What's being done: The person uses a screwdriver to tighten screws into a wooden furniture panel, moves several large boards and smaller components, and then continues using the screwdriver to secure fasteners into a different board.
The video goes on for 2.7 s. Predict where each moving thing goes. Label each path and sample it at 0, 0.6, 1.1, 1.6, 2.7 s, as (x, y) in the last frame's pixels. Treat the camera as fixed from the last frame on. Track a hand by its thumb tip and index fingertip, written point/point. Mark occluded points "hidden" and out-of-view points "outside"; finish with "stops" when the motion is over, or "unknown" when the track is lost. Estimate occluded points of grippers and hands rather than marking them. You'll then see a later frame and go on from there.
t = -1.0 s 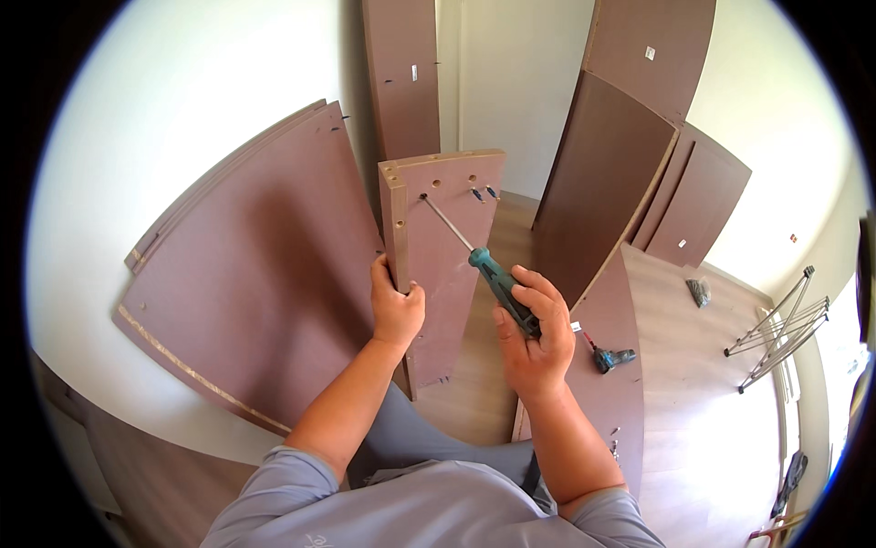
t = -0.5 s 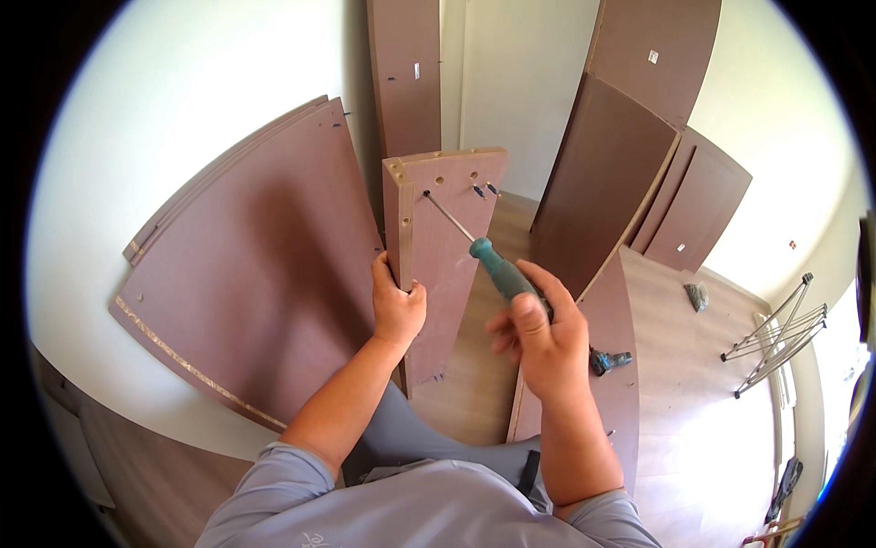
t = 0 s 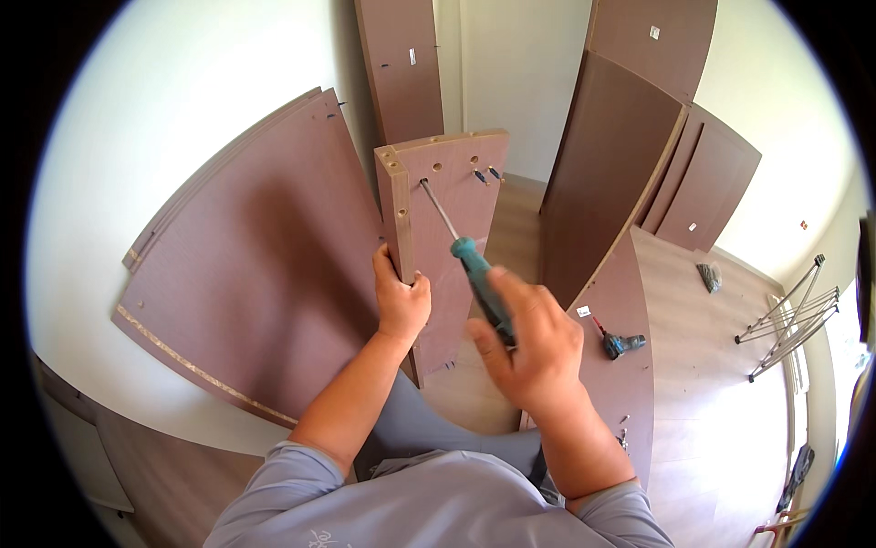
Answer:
teal-handled screwdriver: (468, 256) (484, 255) (508, 267) (468, 353) (453, 361)
left hand: (414, 273)/(396, 247) (411, 273)/(398, 250) (406, 267)/(392, 246) (422, 255)/(402, 236) (408, 263)/(386, 244)
right hand: (476, 320)/(502, 273) (515, 314)/(498, 283) (529, 321)/(531, 293) (476, 371)/(481, 355) (475, 369)/(465, 379)

